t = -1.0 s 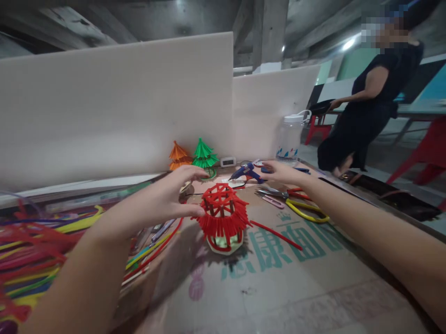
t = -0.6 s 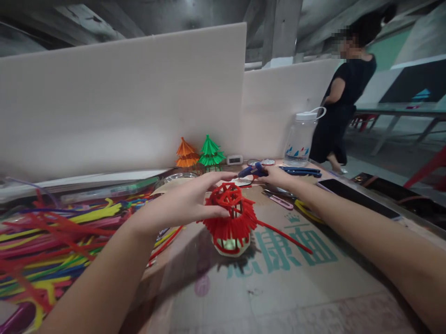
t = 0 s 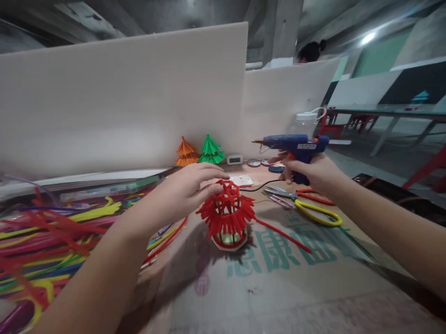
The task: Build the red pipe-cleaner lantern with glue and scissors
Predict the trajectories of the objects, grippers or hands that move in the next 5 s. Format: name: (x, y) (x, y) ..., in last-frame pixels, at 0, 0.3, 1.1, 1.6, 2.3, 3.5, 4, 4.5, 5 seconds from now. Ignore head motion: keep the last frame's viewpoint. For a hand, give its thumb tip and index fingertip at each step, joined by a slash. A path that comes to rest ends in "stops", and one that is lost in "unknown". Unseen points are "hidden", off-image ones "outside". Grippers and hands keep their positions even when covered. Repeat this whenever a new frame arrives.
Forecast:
blue hot glue gun: (296, 148) (307, 156) (292, 177) (292, 177) (286, 192) (287, 190) (266, 165) (253, 170) (253, 169)
red pipe-cleaner lantern: (227, 215) (225, 217) (216, 224) stops
left hand: (223, 187)/(230, 181) (221, 193)/(232, 196) (212, 177)/(220, 178) (205, 171)/(206, 169) (222, 196)/(223, 201) (221, 193)/(221, 196) (194, 171)/(201, 179) (194, 169)/(205, 172) (202, 176)/(208, 176)
right hand: (279, 161)/(278, 164) (282, 177)/(280, 175) (281, 192)/(268, 193) (282, 194)/(271, 198) (270, 212)/(277, 213) (274, 210)/(283, 211) (260, 175)/(261, 173) (252, 178)/(253, 175) (262, 172)/(260, 167)

